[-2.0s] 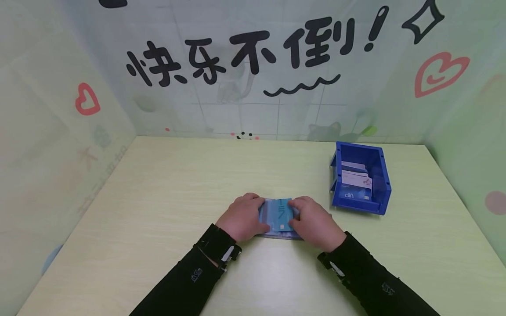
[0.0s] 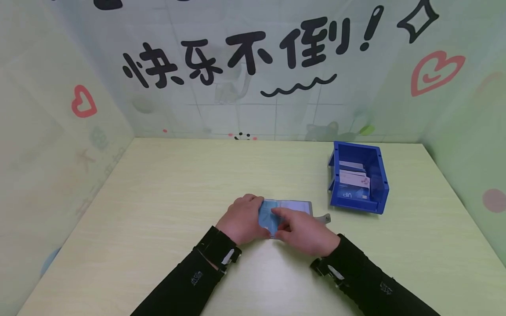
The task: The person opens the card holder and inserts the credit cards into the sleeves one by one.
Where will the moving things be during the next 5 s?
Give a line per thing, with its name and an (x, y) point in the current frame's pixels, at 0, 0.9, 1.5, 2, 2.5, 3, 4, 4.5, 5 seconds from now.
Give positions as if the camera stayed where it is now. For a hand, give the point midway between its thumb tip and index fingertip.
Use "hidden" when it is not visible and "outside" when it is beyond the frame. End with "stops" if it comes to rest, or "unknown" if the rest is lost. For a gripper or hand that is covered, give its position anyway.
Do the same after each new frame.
right hand: (269, 220) (341, 178) (341, 186) (342, 186) (340, 189) (338, 187) (339, 189) (337, 184) (343, 178)

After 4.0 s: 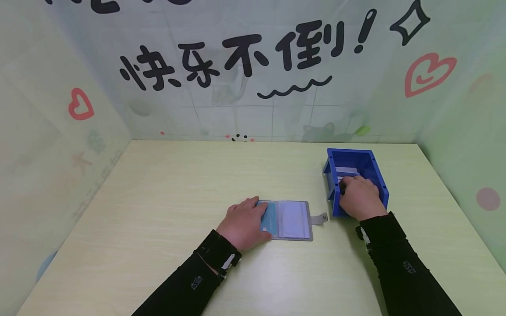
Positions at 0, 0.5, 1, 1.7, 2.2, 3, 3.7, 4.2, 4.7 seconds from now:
blue credit card: hidden hidden (345, 189) (351, 168) (316, 181) (282, 206) (271, 216) stops
right hand: (335, 189) (334, 184) (339, 178) (356, 158) (323, 169) (289, 192) (293, 205) stops

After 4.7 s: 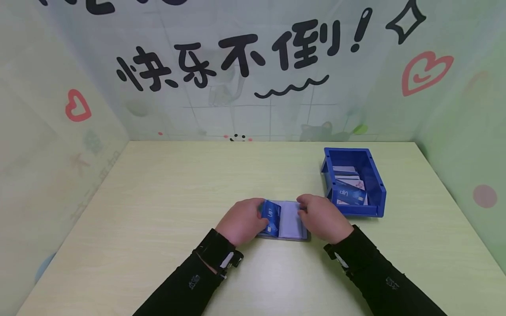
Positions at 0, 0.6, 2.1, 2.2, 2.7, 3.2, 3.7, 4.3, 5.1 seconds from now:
blue credit card: (270, 219) (280, 219) (289, 220) (289, 220) (290, 220) (293, 220) (291, 221) (284, 218) hidden
left hand: (264, 209) (273, 213) (274, 211) (274, 211) (275, 211) (262, 211) stops
right hand: (292, 205) (292, 204) (292, 201) (293, 201) (291, 203) (290, 208) (279, 208) (268, 213) (265, 220)

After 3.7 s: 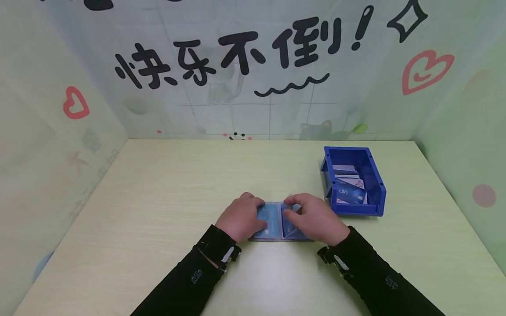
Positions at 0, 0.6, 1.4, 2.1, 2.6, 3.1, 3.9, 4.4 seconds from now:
right hand: (279, 207) (268, 212) (265, 219) (265, 231) (301, 194) (336, 182) stops

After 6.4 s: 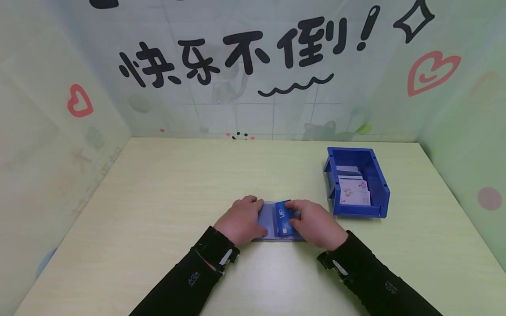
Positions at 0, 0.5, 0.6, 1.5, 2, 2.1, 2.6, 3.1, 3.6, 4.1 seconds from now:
blue credit card: (285, 219) (277, 219) (276, 220) (271, 222) (270, 222) (270, 222) (264, 219) (257, 215) hidden hidden
left hand: (262, 213) (263, 213) (263, 213) (264, 214) (264, 216) (263, 215) (260, 198) (253, 194) (260, 193) (266, 195)
right hand: (282, 211) (280, 213) (280, 214) (275, 215) (273, 218) (271, 220) (267, 220) (280, 211) (283, 219) (283, 221)

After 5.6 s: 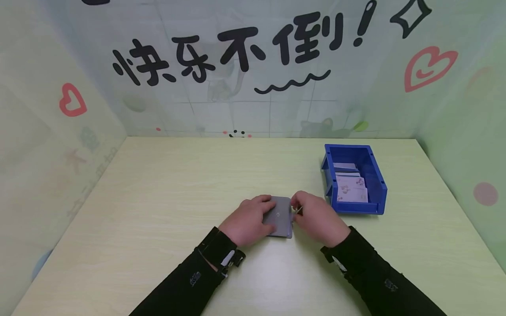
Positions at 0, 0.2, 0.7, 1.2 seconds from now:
right hand: (287, 210) (283, 212) (274, 210) (276, 210)

